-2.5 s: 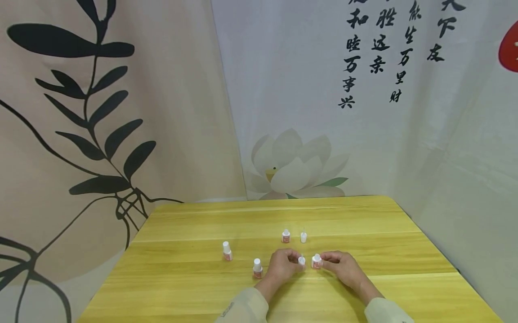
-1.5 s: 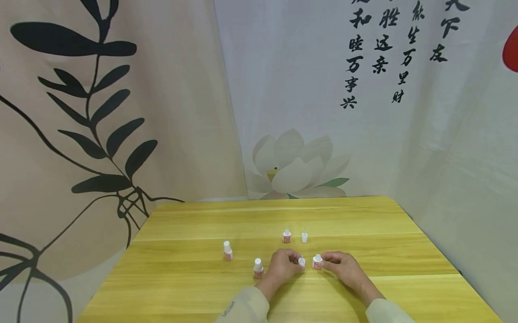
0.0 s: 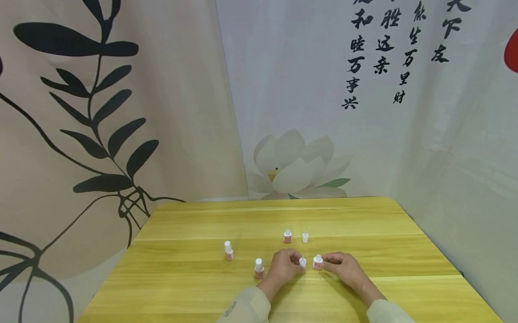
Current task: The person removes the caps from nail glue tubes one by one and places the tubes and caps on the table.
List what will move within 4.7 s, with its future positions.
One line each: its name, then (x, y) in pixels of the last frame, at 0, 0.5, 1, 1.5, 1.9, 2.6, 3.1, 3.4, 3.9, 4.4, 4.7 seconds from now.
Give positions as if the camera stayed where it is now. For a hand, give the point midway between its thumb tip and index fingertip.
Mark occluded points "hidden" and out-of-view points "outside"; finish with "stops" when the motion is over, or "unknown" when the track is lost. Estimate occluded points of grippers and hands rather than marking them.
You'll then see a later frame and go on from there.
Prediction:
left hand: (298, 266) (299, 266) (298, 266) (295, 260) (296, 249) (276, 226) (250, 220) (233, 218) (216, 229) (215, 242) (218, 246)
right hand: (313, 262) (314, 262) (314, 262) (315, 260) (318, 247) (306, 228) (286, 220) (273, 221) (254, 222) (240, 226) (235, 228)

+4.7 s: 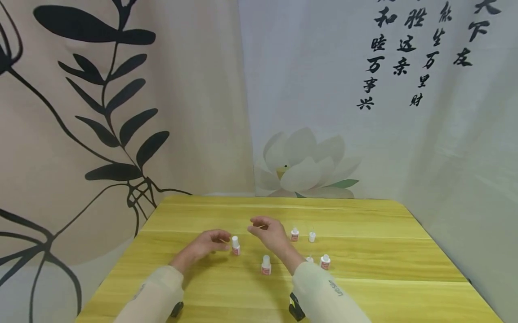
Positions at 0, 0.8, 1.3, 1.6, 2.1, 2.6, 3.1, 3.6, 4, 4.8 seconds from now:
left hand: (226, 241) (231, 244) stops
right hand: (245, 224) (237, 227) (236, 229) (236, 230) (234, 235) (232, 238) stops

